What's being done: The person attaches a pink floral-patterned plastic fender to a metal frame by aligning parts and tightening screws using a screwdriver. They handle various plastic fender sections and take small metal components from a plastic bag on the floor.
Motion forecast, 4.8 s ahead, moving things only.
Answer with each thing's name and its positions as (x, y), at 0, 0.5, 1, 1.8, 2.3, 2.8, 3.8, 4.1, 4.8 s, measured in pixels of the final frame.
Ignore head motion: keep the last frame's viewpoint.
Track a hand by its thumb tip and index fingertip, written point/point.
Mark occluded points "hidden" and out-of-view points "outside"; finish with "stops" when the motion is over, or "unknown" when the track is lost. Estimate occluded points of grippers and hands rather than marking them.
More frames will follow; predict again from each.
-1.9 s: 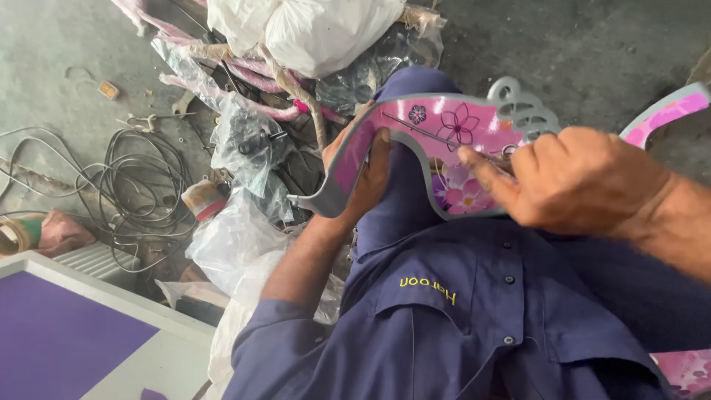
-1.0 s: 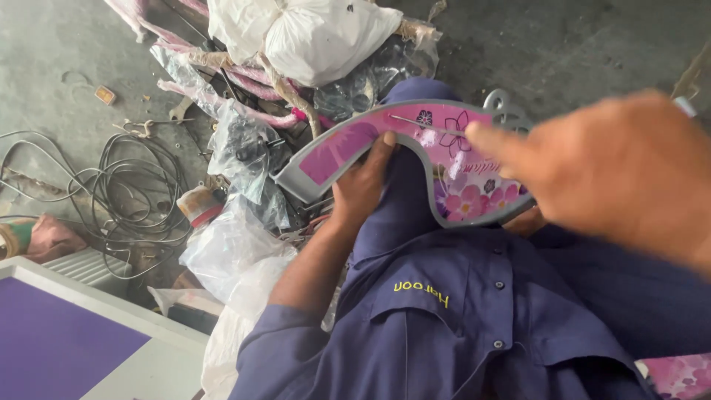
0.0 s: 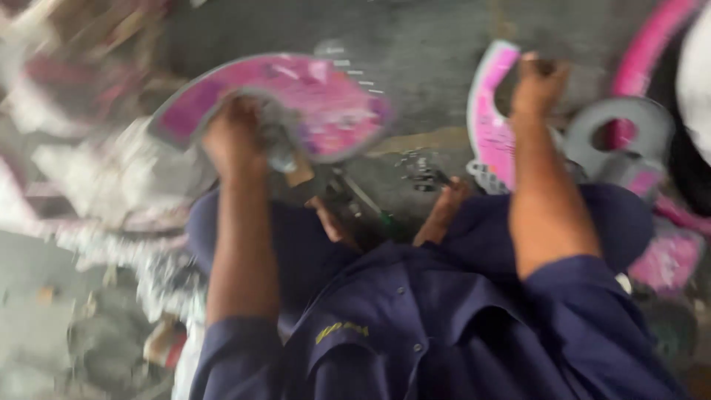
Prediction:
pink floral gray plastic fender panel: (311, 94) (119, 206) stops
pink floral gray plastic fender panel: (491, 128) (480, 137) (312, 113) (220, 223) (203, 278) (200, 284) (201, 285) (204, 283) (224, 281)
thin dark metal rod tool: hidden hidden hidden (408, 112) (324, 215) (273, 267) (279, 265) (278, 266) (285, 252)
left hand: (230, 90)/(235, 98) (215, 105)/(209, 99) (302, 111)/(297, 103) (301, 176)/(294, 168) (219, 262)/(195, 244) (221, 268)/(202, 241) (224, 265)/(205, 236) (227, 266)/(204, 237) (241, 260)/(204, 231)
right hand: (529, 53)/(549, 54) (461, 110)/(476, 92) (446, 35)/(465, 30) (362, 124)/(370, 121) (355, 240)/(344, 230) (332, 294)/(294, 262) (334, 294)/(300, 261) (331, 295)/(300, 262) (329, 276)/(300, 247)

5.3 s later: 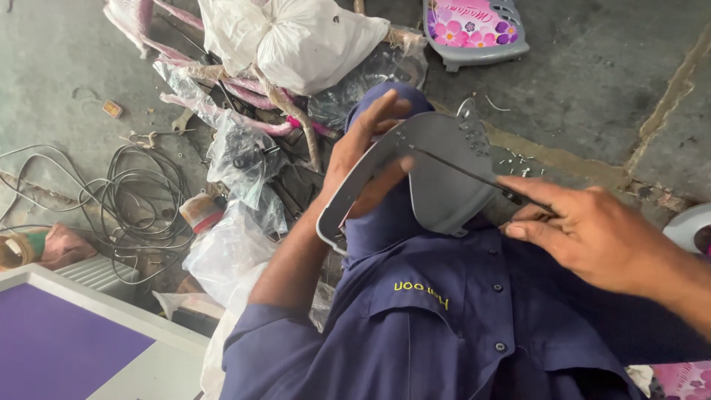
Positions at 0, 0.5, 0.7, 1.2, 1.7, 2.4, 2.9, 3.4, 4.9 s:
pink floral gray plastic fender panel: (428, 156) (434, 151) (431, 153) (431, 159) (436, 159) (469, 190) (488, 133) (412, 156) (401, 161)
thin dark metal rod tool: (483, 181) (478, 163) (470, 162) (463, 162) (445, 151) (536, 169) hidden hidden (449, 189)
left hand: (407, 163)/(389, 102) (398, 146)/(396, 112) (396, 146)/(399, 114) (399, 155)/(398, 116) (394, 148)/(389, 110) (447, 184)/(466, 146) (482, 97)/(472, 63) (403, 163)/(381, 129) (392, 168)/(386, 160)
right hand: (511, 229)/(491, 175) (519, 225)/(505, 166) (508, 220)/(489, 164) (496, 224)/(482, 169) (508, 189)/(479, 157) (603, 224)/(573, 170) outside (589, 245)/(597, 198) (487, 240)/(478, 198)

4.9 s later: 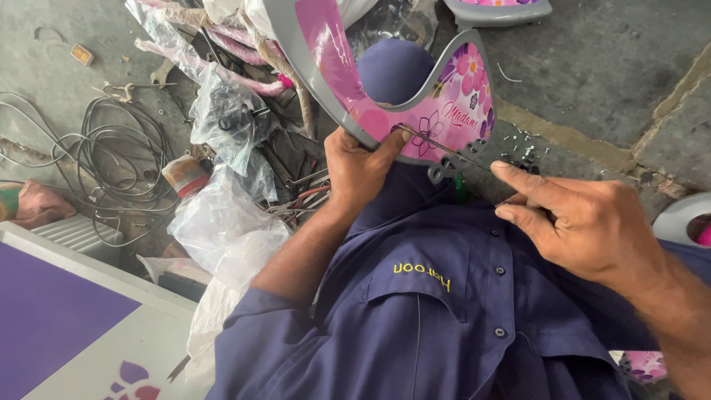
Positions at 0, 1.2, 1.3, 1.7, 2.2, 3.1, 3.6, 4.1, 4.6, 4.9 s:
pink floral gray plastic fender panel: (417, 124) (430, 120) (430, 119) (424, 116) (423, 122) (428, 126) (436, 128) (428, 118) outside outside
thin dark metal rod tool: (467, 159) (464, 145) (473, 137) (474, 147) (452, 152) (448, 158) hidden hidden hidden hidden
left hand: (405, 131)/(399, 122) (414, 129)/(403, 106) (417, 124)/(402, 105) (415, 125)/(393, 92) (405, 120)/(389, 104) (404, 118)/(390, 98) (404, 114)/(387, 113) (415, 99)/(404, 85) outside outside
right hand: (500, 216)/(497, 171) (512, 188)/(490, 150) (511, 176)/(494, 141) (525, 201)/(513, 151) (495, 214)/(486, 158) (482, 220)/(477, 166) (493, 199)/(473, 155) (572, 202)/(560, 157) (467, 159)/(476, 137) (475, 174)/(477, 157)

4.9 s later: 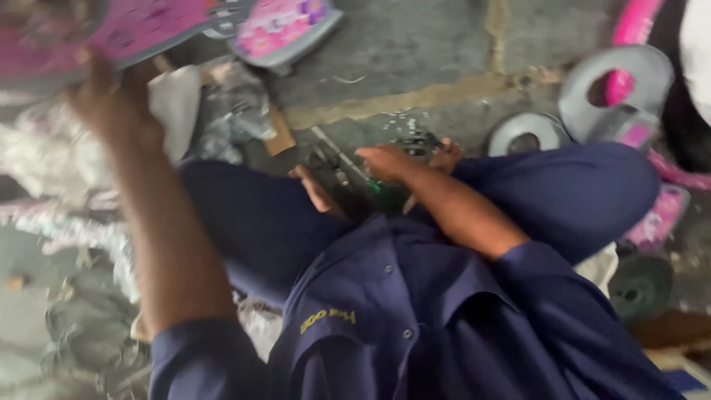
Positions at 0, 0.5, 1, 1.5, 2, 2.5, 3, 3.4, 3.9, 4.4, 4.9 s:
pink floral gray plastic fender panel: (278, 22) (278, 22) (278, 22) (273, 21) outside (388, 44) (343, 104) (327, 156) (338, 173) (313, 137) (259, 118)
pink floral gray plastic fender panel: (122, 28) (253, 48) outside outside (480, 97) (473, 108) (412, 191) (482, 225) (410, 217) (350, 136) (269, 100)
left hand: (89, 50)/(70, 40) (186, 49)/(166, 26) (257, 76)/(237, 91) (233, 22)/(181, 32) (232, 37)/(242, 9) (398, 152)/(392, 128) (439, 147)/(458, 88) (381, 218)/(372, 154) (357, 262)/(350, 197) (248, 137)/(225, 95) (189, 73)/(179, 81)
right hand: (365, 167)/(356, 152) (420, 62)/(404, 76) (580, 23)/(575, 12) (480, 44)/(483, 39) (588, 31)/outside (574, 67)/(559, 29) (492, 130)/(493, 93) (527, 146)/(479, 97) (431, 125)/(393, 85) (362, 74)/(363, 49) (410, 110)/(413, 105)

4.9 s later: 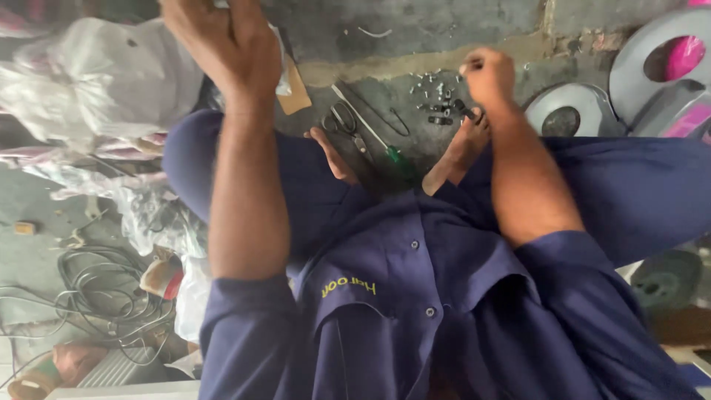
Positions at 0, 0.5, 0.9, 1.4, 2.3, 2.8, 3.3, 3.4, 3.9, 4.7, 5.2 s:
pink floral gray plastic fender panel: (280, 91) (193, 43) (118, 2) (157, 30) (168, 30) hidden hidden hidden (111, 23) (130, 32) (132, 31)
pink floral gray plastic fender panel: (327, 20) outside outside outside outside hidden hidden hidden outside outside outside
green-handled screwdriver: (378, 137) (378, 137) (378, 137) (378, 137) (378, 137) (378, 137) (378, 137) (368, 138) (369, 125) (292, 87) (299, 79)
small metal screw: hidden hidden (397, 31) outside outside hidden hidden hidden hidden hidden hidden
right hand: (463, 63)/(467, 58) (429, 89)/(432, 85) (399, 28)/(407, 23) outside outside unknown

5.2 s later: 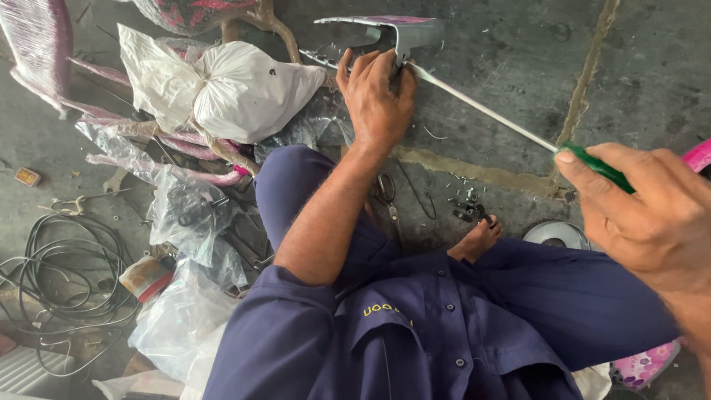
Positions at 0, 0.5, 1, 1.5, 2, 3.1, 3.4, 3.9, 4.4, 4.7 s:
pink floral gray plastic fender panel: (324, 62) (331, 60) (334, 59) (326, 48) (333, 57) (333, 55) (318, 57) (296, 108) (261, 186) (252, 202)
pink floral gray plastic fender panel: (394, 27) (398, 25) (404, 23) (392, 10) (402, 19) (402, 19) (394, 25) (286, 62) (255, 131) (247, 142)
green-handled screwdriver: (522, 131) (525, 144) (536, 141) (544, 120) (538, 140) (573, 144) (543, 156) (405, 212) hidden hidden
left hand: (406, 67)/(398, 51) (410, 71)/(403, 57) (411, 74)/(405, 60) (403, 69)/(395, 54) (407, 75)/(400, 62) (406, 75)/(401, 59) (386, 62)/(371, 47) (219, 114)/(216, 103) (190, 214)/(176, 197) (310, 218)/(275, 204)
right hand: (583, 173)/(558, 151) (566, 191)/(573, 155) (569, 181)/(567, 160) (563, 193)/(579, 158) (551, 186)/(560, 164) (557, 178)/(565, 159) (546, 190)/(549, 157) (424, 215)/(422, 205) (339, 132)/(332, 141) (325, 148)/(320, 158)

